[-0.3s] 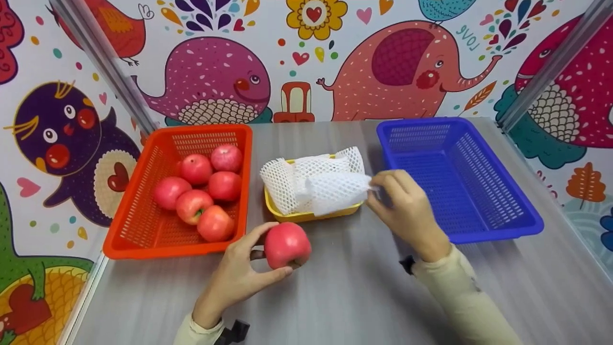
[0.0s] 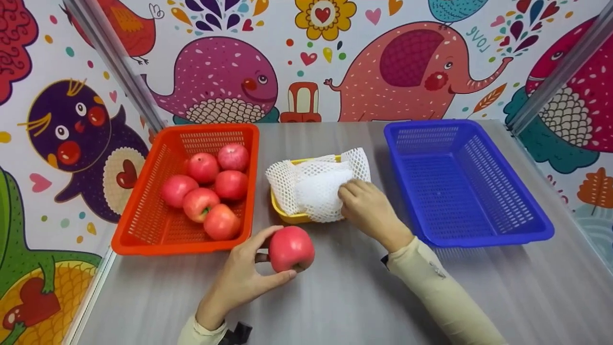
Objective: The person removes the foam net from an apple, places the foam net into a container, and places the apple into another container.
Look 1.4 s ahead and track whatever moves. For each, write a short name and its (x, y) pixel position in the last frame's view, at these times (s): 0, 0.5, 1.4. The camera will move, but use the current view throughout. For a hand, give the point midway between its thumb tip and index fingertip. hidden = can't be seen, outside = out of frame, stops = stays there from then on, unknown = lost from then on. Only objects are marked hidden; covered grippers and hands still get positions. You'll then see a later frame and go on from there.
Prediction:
red apple: (291, 249) (290, 248) (270, 231)
white foam net: (324, 195) (328, 195) (351, 260)
left hand: (291, 254) (290, 252) (268, 236)
right hand: (347, 203) (345, 199) (369, 222)

